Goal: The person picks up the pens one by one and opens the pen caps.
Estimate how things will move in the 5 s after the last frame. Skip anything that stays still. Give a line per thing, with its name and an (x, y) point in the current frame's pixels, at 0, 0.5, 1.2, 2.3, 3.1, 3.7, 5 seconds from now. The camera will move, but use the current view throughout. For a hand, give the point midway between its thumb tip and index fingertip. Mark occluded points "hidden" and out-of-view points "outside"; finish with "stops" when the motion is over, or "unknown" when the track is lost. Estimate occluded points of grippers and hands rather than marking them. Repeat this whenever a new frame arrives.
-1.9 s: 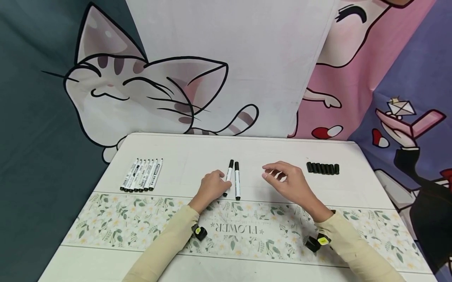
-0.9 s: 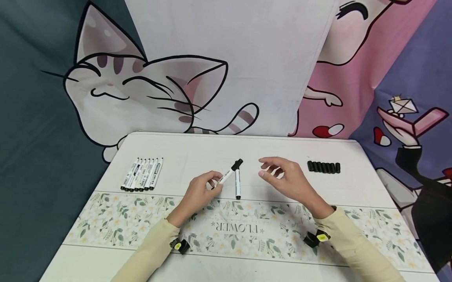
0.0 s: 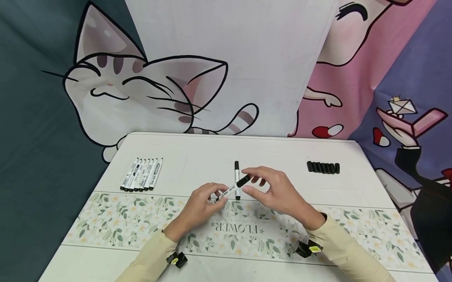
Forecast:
white marker pen: (225, 193) (228, 195) (227, 195) (214, 187) (170, 169) (133, 163) (126, 171)
black pen cap: (244, 181) (246, 180) (246, 184) (254, 178) (272, 177) (287, 174) (333, 163)
left hand: (227, 195) (232, 196) (233, 196) (216, 191) (167, 171) (131, 165) (122, 170)
right hand: (242, 181) (242, 181) (240, 187) (253, 181) (273, 180) (290, 177) (336, 166)

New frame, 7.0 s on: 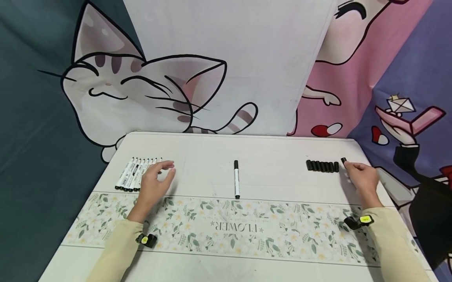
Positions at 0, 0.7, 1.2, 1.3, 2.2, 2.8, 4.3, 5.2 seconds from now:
white marker pen: (237, 183) (237, 183) (237, 183) (237, 183) (237, 181) (237, 182) (229, 189) (232, 192)
black pen cap: (236, 164) (236, 164) (236, 164) (236, 164) (236, 165) (237, 165) (246, 176) (247, 179)
left hand: (172, 167) (195, 174) (215, 168) (221, 167) (237, 178) (238, 181) (232, 191) (236, 195)
right hand: (348, 164) (347, 166) (346, 160) (339, 157) (287, 165) (271, 172) (251, 172) (244, 180)

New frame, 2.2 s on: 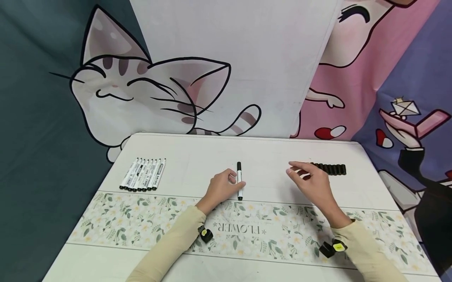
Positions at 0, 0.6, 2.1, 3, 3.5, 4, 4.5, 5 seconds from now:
white marker pen: (239, 183) (240, 183) (232, 190) (235, 193) (233, 193) (233, 195) stops
black pen cap: (239, 166) (240, 166) (249, 177) (250, 180) (249, 182) (250, 185) stops
left hand: (240, 180) (241, 182) (234, 192) (239, 196) stops
right hand: (290, 167) (274, 173) (254, 174) (247, 180) (246, 184) (246, 189) stops

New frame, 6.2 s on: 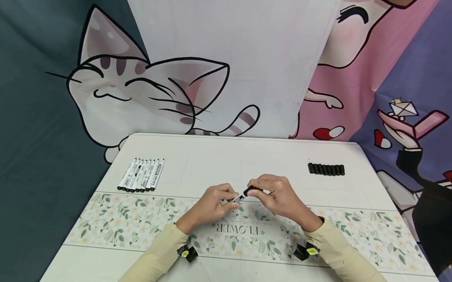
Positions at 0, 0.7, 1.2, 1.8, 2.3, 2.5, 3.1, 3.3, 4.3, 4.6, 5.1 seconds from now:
white marker pen: (234, 201) (234, 202) (234, 204) (235, 206) (236, 204) (236, 201) (220, 188) (215, 184) (166, 164) (143, 160) (121, 162)
black pen cap: (250, 190) (251, 191) (251, 193) (251, 195) (260, 188) (264, 185) (270, 179) (272, 178) (287, 178) (291, 176) (298, 173)
left hand: (241, 202) (241, 205) (242, 208) (241, 210) (238, 210) (237, 208) (222, 193) (217, 188) (164, 167) (141, 161) (119, 161)
right hand: (246, 191) (247, 193) (247, 195) (247, 199) (257, 192) (261, 189) (268, 182) (270, 181) (288, 182) (292, 180) (300, 176)

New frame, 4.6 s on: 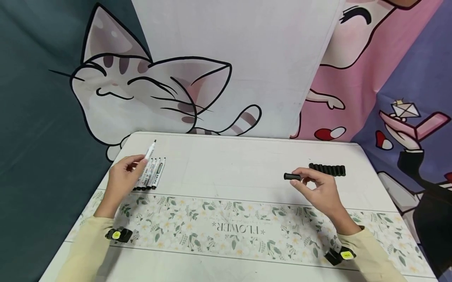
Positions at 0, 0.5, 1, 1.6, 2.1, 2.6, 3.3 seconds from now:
white marker pen: (145, 158) (123, 160) (122, 167) (124, 170) (125, 171) (127, 167) (127, 167)
black pen cap: (292, 176) (299, 174) (308, 174) (321, 171) (328, 167) (337, 161) (350, 160)
left hand: (143, 159) (121, 160) (119, 166) (120, 169) (119, 170) (118, 163) (142, 169)
right hand: (293, 180) (301, 176) (310, 178) (323, 175) (331, 170) (342, 165) (353, 163)

